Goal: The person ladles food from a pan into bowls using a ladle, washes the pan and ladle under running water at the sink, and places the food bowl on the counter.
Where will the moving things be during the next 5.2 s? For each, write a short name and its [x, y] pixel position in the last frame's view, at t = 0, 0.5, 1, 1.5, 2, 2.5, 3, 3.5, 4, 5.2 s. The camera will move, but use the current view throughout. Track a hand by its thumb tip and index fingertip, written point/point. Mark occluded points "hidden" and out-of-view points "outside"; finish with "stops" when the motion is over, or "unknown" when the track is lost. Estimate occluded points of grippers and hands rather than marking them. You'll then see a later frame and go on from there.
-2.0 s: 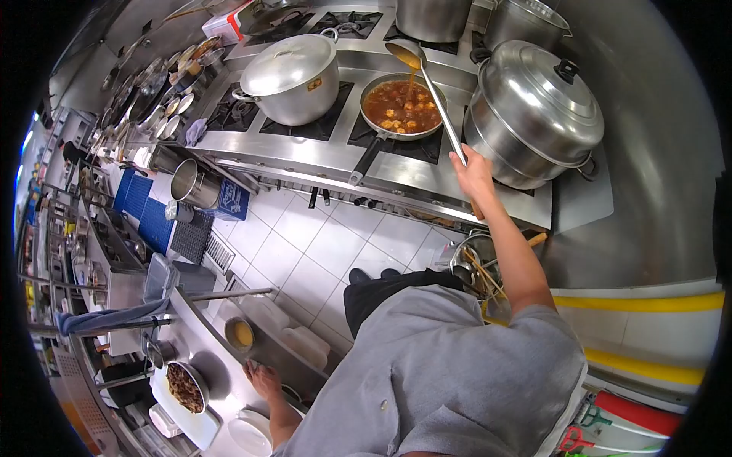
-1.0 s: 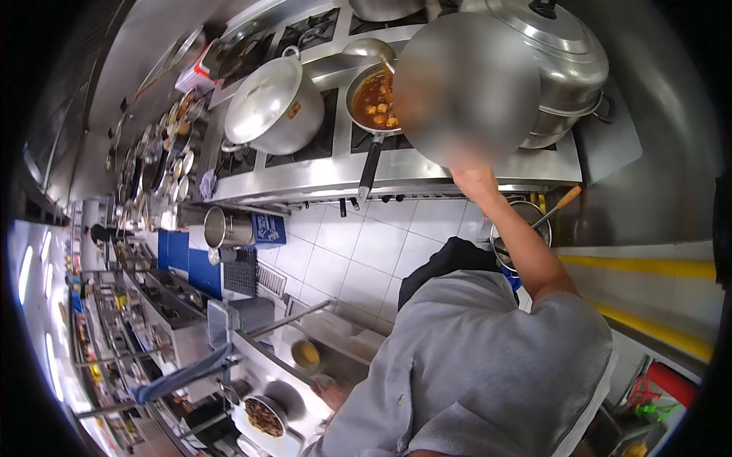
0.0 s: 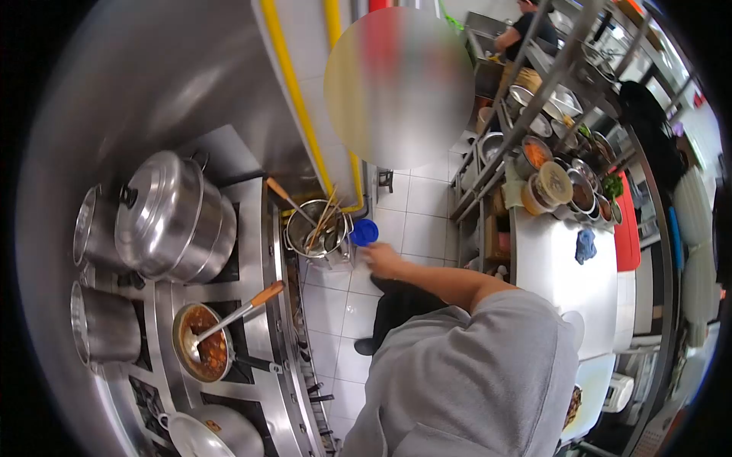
left hand: [359, 397]/[354, 396] [347, 323]/[346, 321] [377, 260]/[368, 253] [412, 173]/[409, 166] [417, 153]/[412, 151] [405, 131]/[398, 132] [405, 99]/[402, 100] [485, 24]/[487, 12] [494, 28]/[498, 24] [461, 220]/[463, 234]
right hand: [368, 264]/[363, 254] [453, 277]/[455, 277] [469, 166]/[469, 163] [462, 204]/[464, 206] [463, 135]/[466, 136] [486, 41]/[489, 51] [468, 46]/[464, 51] [470, 91]/[471, 97] [430, 141]/[425, 150] [411, 236]/[406, 236]

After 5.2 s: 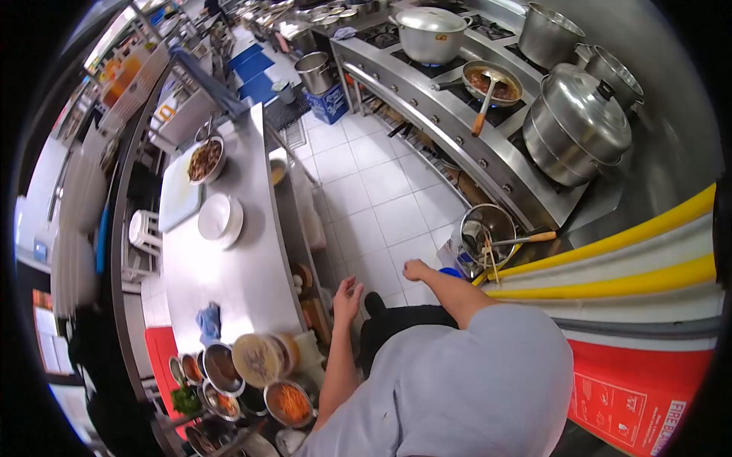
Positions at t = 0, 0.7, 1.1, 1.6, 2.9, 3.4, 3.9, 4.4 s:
steel ladle with wooden handle: [486, 103] [486, 103] [493, 93] [469, 76] [485, 77] [472, 78] [483, 92] [478, 101]
left hand: [361, 285]/[353, 277] [312, 164]/[309, 160] [339, 133]/[337, 133] [365, 97]/[367, 95] [314, 126]/[311, 125] [333, 120]/[331, 122] [320, 136]/[317, 138] [438, 72]/[440, 90]
right hand: [403, 271]/[407, 272] [422, 127]/[426, 126] [486, 111]/[496, 112] [463, 77]/[457, 79] [465, 90]/[476, 95] [472, 85]/[463, 83] [458, 106]/[464, 111] [454, 114]/[456, 122]

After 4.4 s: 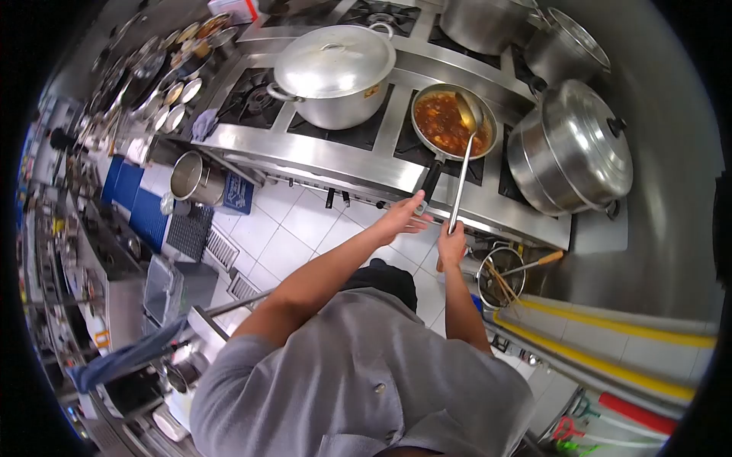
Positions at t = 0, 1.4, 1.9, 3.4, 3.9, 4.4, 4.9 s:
steel ladle with wooden handle: [462, 177] [273, 105] [102, 134] [61, 223] stops
long blue towel: [128, 356] [91, 359] [104, 357] [154, 321] [156, 320] [165, 320] [168, 318]
left hand: [421, 193]/[423, 205] [152, 336]/[164, 336] [141, 317]/[148, 318] [147, 333]/[147, 337] [148, 328]/[146, 337] [153, 329]/[151, 341] [154, 329]/[155, 342]
right hand: [448, 221]/[452, 227] [293, 131]/[284, 162] [111, 144]/[110, 150] [64, 224]/[66, 224] [62, 219]/[62, 218] stops

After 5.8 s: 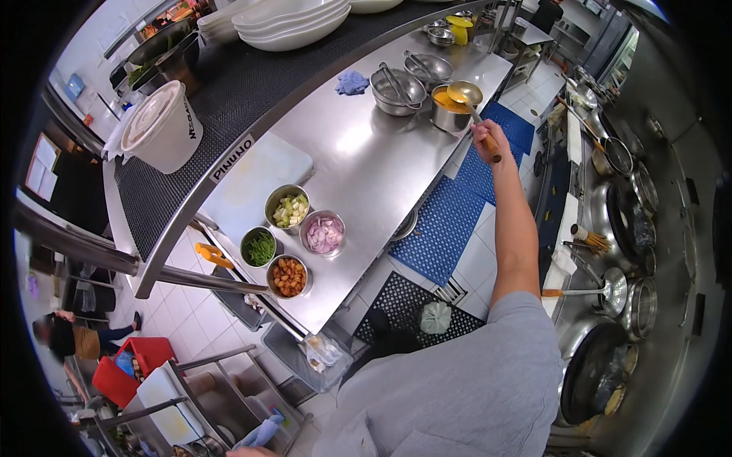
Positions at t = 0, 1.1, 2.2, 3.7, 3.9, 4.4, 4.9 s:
steel ladle with wooden handle: [476, 118] [460, 263] outside outside outside outside outside
long blue towel: [261, 433] outside outside outside outside outside outside
left hand: [249, 455]/outside [221, 436]/[219, 437] outside outside outside outside outside
right hand: [478, 123]/[472, 126] [442, 333]/[424, 332] outside unknown

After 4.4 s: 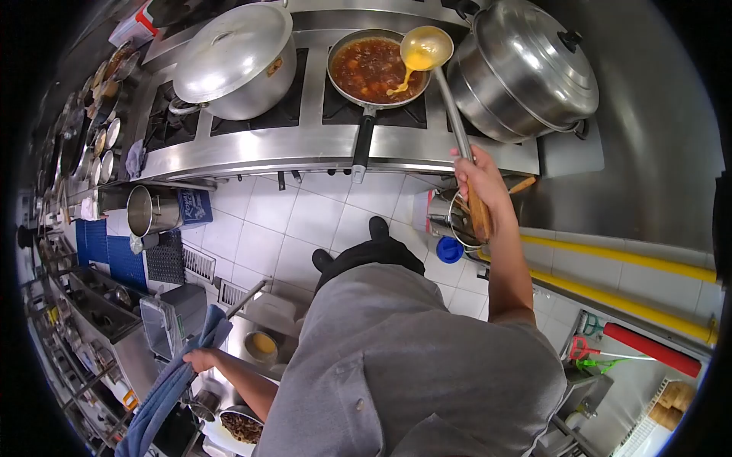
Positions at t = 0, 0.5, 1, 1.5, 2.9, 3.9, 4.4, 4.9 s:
steel ladle with wooden handle: [454, 120] [416, 87] [434, 108] [426, 114] [412, 108] [416, 115] stops
small lavender cloth: [136, 158] [136, 158] [136, 158] [136, 158] [138, 154] [329, 152] [286, 154] [190, 170]
left hand: [186, 351]/[192, 352] [191, 361]/[200, 360] [189, 362]/[198, 359] [191, 367]/[201, 362] [144, 157]/[135, 157] [326, 166]/[328, 160] [281, 169]/[284, 162] [187, 180]/[179, 174]
right hand: [456, 163]/[451, 155] [413, 119]/[411, 114] [438, 155]/[432, 146] [441, 165]/[439, 157] [418, 170]/[434, 153] [385, 239]/[386, 234] [431, 276]/[432, 278] [369, 227]/[371, 221]

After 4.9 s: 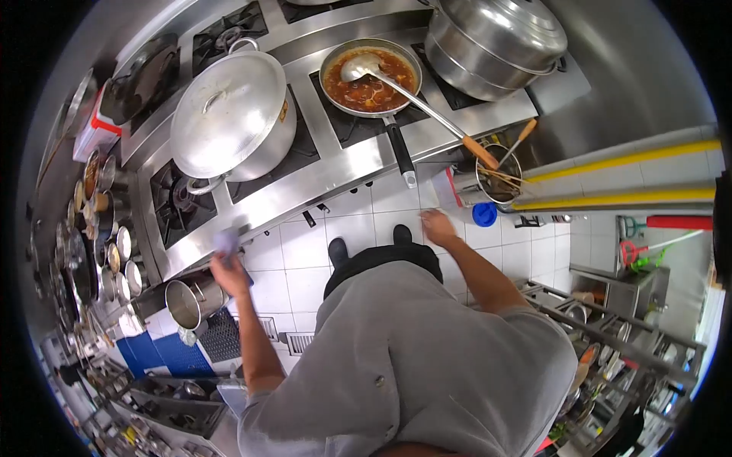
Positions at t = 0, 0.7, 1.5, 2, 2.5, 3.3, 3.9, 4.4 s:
small lavender cloth: [226, 244] [330, 175] [340, 183] [186, 231] [143, 174] [143, 174] hidden hidden
left hand: [232, 255]/[222, 253] [296, 264]/[296, 251] [308, 263]/[305, 254] [258, 366]/[253, 364] [257, 341]/[254, 338] [284, 283]/[283, 281] [358, 255]/[353, 249] [462, 262]/[461, 258]
right hand: [424, 223]/[421, 217] [331, 188]/[325, 171] [343, 199]/[329, 184] [168, 250]/[170, 240] [224, 308]/[230, 302] [411, 261]/[415, 259] [457, 313]/[455, 313] [491, 368]/[487, 364]

